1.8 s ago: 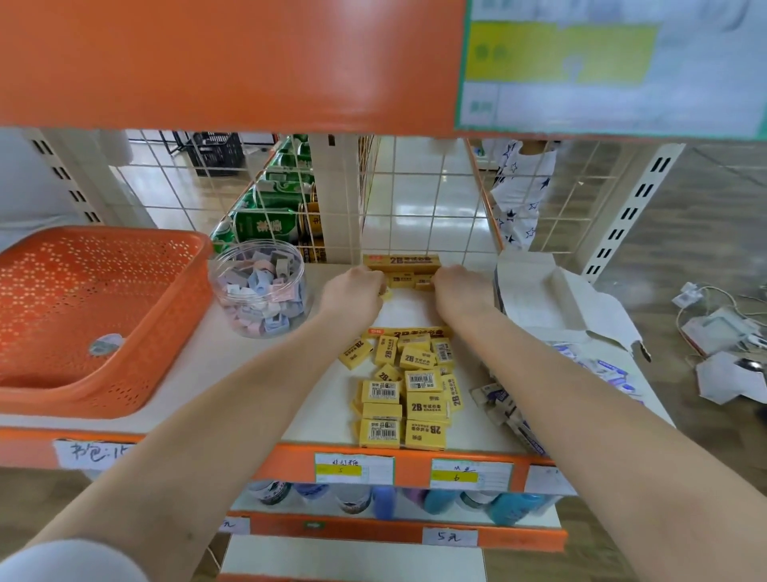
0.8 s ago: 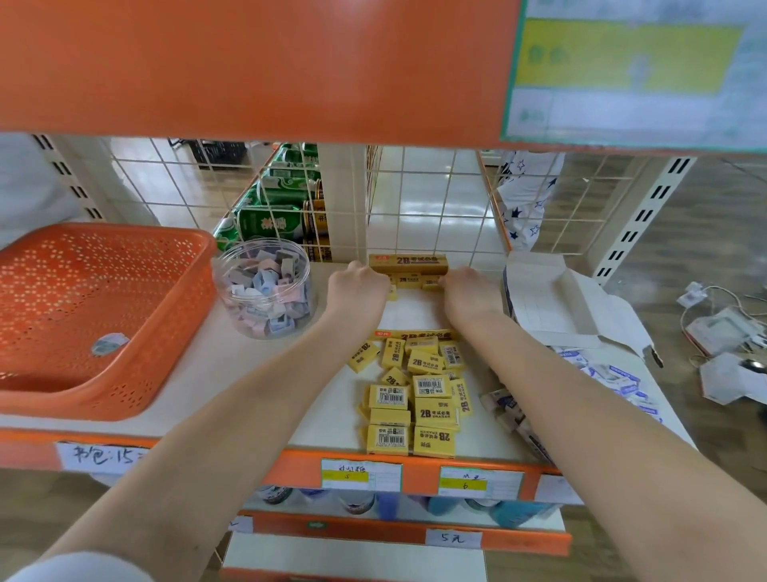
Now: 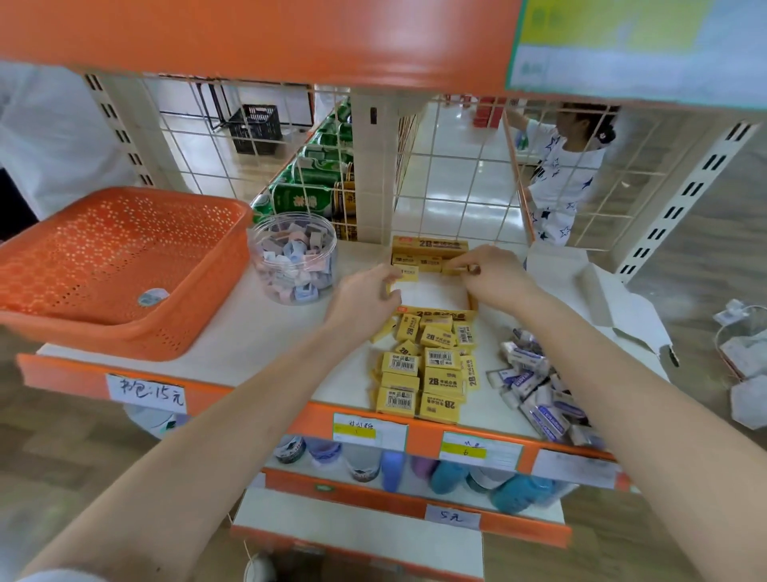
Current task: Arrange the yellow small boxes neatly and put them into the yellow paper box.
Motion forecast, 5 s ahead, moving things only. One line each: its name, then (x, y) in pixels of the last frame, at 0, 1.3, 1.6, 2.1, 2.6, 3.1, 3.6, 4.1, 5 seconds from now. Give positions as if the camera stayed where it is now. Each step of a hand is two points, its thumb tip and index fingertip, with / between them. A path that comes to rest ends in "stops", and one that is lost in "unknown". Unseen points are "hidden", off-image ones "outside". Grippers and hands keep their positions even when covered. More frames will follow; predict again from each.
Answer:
small yellow eraser box: (441, 359) (443, 357) (466, 314) (472, 317) (461, 337) (437, 331) (455, 308) (443, 283) (430, 282)
small yellow eraser box: hidden hidden (435, 360) (437, 364) (434, 361) (413, 317) (401, 306) (389, 298) (377, 288)
left hand: (397, 288)/(400, 267) (402, 326)/(415, 317) (434, 359)/(441, 335) (447, 377)/(455, 350) (437, 368)/(448, 349) (422, 317)/(422, 306) (406, 316)/(412, 292) (391, 310)/(400, 285) (377, 299)/(388, 277)
right hand: (463, 269)/(440, 263) (436, 360)/(424, 346) (459, 308)/(444, 292) (483, 314)/(453, 293) (468, 347)/(443, 309) (461, 359)/(440, 329) (447, 326)/(443, 303) (449, 287)/(434, 271) (424, 290)/(436, 280)

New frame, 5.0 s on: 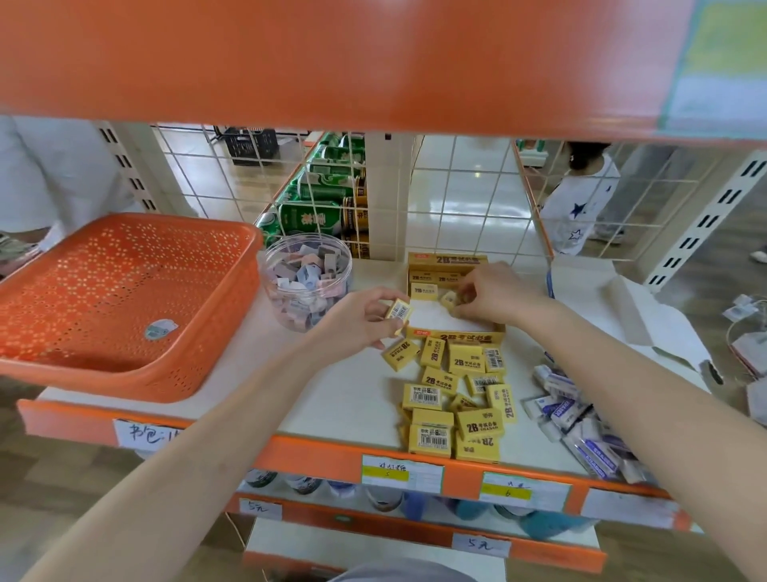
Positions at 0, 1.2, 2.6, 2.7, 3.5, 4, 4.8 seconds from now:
small yellow eraser box: (398, 312) (405, 318) (477, 289) (473, 292) (467, 292) (473, 297) (473, 297)
left hand: (400, 324)/(409, 300) (409, 333)/(410, 293) (428, 299)/(433, 277) (427, 299)/(433, 278) (424, 297)/(427, 274) (424, 359)/(438, 330) (427, 363)/(448, 334)
right hand: (446, 310)/(456, 298) (410, 302)/(405, 299) (481, 286)/(480, 277) (478, 286)/(479, 287) (468, 297)/(476, 292) (469, 368)/(453, 338) (475, 373)/(459, 349)

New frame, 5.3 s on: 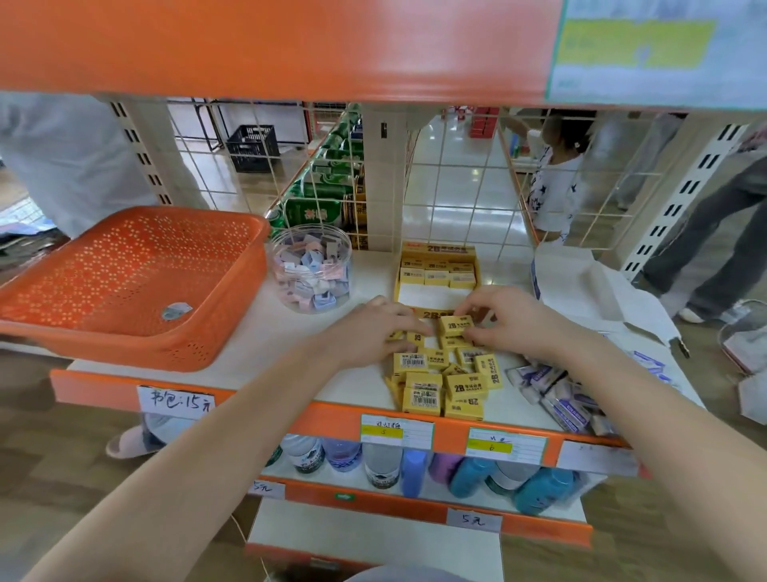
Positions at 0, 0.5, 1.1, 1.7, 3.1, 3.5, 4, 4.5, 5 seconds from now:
small yellow eraser box: (455, 324) (435, 286) (410, 285) hidden (408, 283) stops
small yellow eraser box: (413, 338) (404, 332) (401, 333) (428, 288) stops
small yellow eraser box: (395, 336) (390, 329) (377, 330) hidden (372, 330) (372, 330) (372, 330) hidden hidden
left hand: (414, 346)/(432, 331) (413, 348)/(413, 312) (396, 340)/(406, 312) (416, 291)/(419, 271) (394, 283)/(404, 265) (389, 277)/(397, 272) (387, 277)/(397, 276) (388, 287)/(397, 279) (420, 298)/(425, 277)
right hand: (460, 331)/(452, 312) (434, 288)/(434, 275) (409, 285)/(414, 279) (435, 297)/(425, 276) (427, 288)/(431, 278) (428, 289)/(430, 280) (426, 288)/(433, 282) (429, 292)/(432, 282) (473, 291)/(456, 286)

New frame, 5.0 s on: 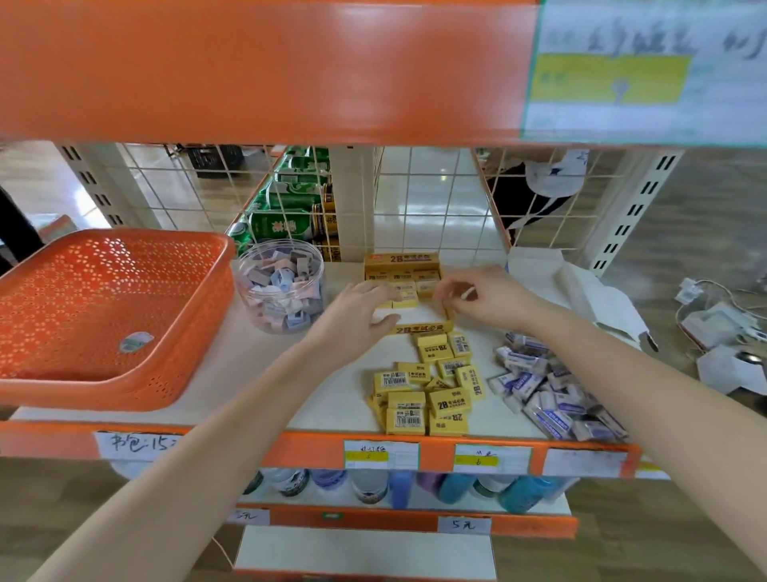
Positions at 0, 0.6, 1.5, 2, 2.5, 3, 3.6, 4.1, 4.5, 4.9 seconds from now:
small yellow eraser box: hidden (356, 346) (364, 335) (380, 315) (366, 326) (367, 325) (379, 300) (383, 306) stops
small yellow eraser box: (434, 347) (426, 352) (407, 348) (407, 346) (406, 343) (406, 340) (431, 291) stops
left hand: (397, 311)/(401, 289) (361, 356)/(363, 326) (365, 347)/(369, 316) (377, 326)/(373, 294) (374, 339)/(361, 319) (371, 342)/(367, 318) (387, 308)/(382, 287) (381, 314)/(379, 291) (384, 312)/(383, 294) (386, 313)/(379, 297)
right hand: (450, 300)/(433, 296) (428, 356)/(410, 345) (391, 342)/(381, 317) (384, 316)/(384, 282) (403, 333)/(389, 328) (413, 348)/(392, 328) (437, 291)/(426, 278) (432, 295)/(426, 285) (435, 293)/(427, 288) (434, 298)/(425, 294)

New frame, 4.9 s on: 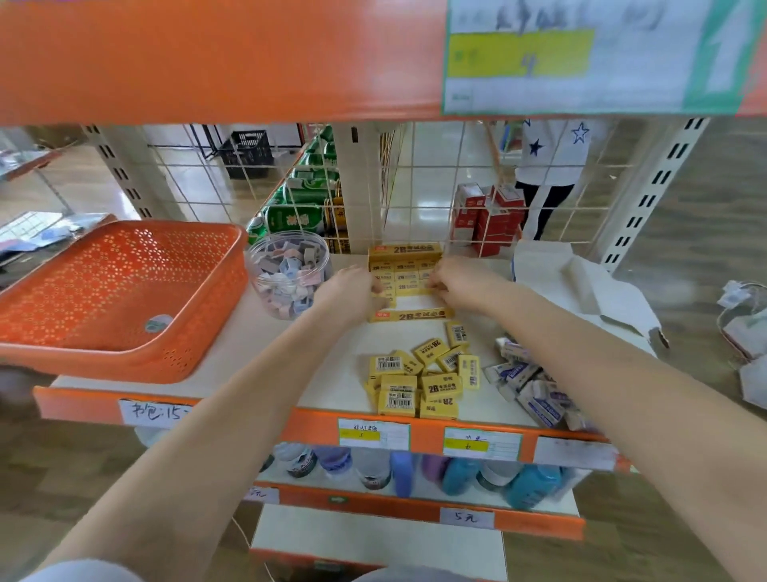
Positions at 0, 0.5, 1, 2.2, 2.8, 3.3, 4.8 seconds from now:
small yellow eraser box: hidden hidden (424, 337) (430, 307) (409, 298) hidden (432, 291)
small yellow eraser box: hidden hidden (378, 360) (388, 332) (366, 320) (377, 297) (409, 297)
left hand: (388, 302)/(383, 287) (406, 414)/(403, 346) (389, 373)/(378, 321) (381, 355)/(384, 340) (362, 328)/(360, 320) (375, 312)/(369, 305) (398, 297)/(399, 285)
right hand: (436, 290)/(428, 286) (439, 415)/(401, 357) (422, 343)/(407, 303) (428, 311)/(420, 288) (410, 302)/(407, 290) (374, 302)/(377, 294) (439, 292)/(432, 277)

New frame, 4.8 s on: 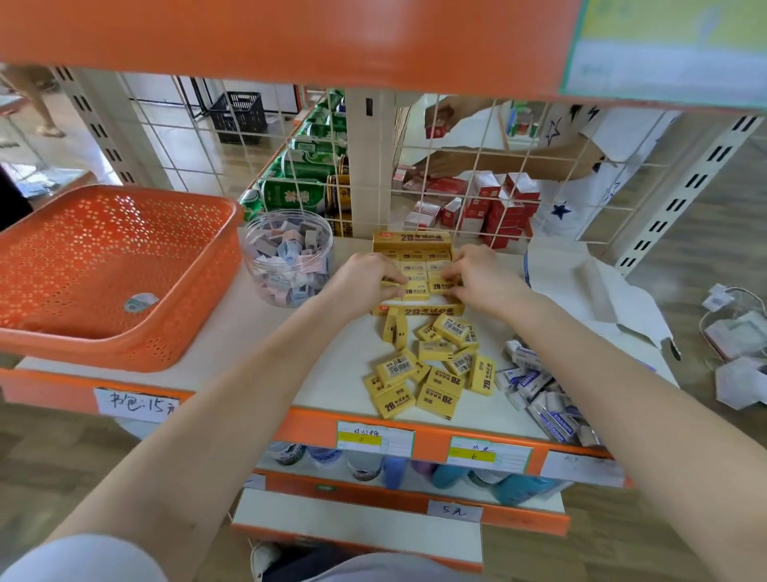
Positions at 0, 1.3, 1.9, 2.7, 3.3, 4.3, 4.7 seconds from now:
small yellow eraser box: (452, 329) (452, 329) (428, 337) (388, 340) (389, 315) (378, 315) (378, 318)
left hand: (404, 289)/(405, 276) (402, 281)/(405, 267) (400, 338)/(418, 311) (377, 353)/(384, 329) (369, 318)/(375, 306) (375, 329)/(369, 308) (376, 332)/(370, 311)
right hand: (447, 286)/(440, 270) (448, 285)/(443, 277) (427, 362)/(413, 316) (404, 344)/(389, 319) (402, 312)/(389, 306) (428, 355)/(425, 347) (426, 360)/(406, 341)

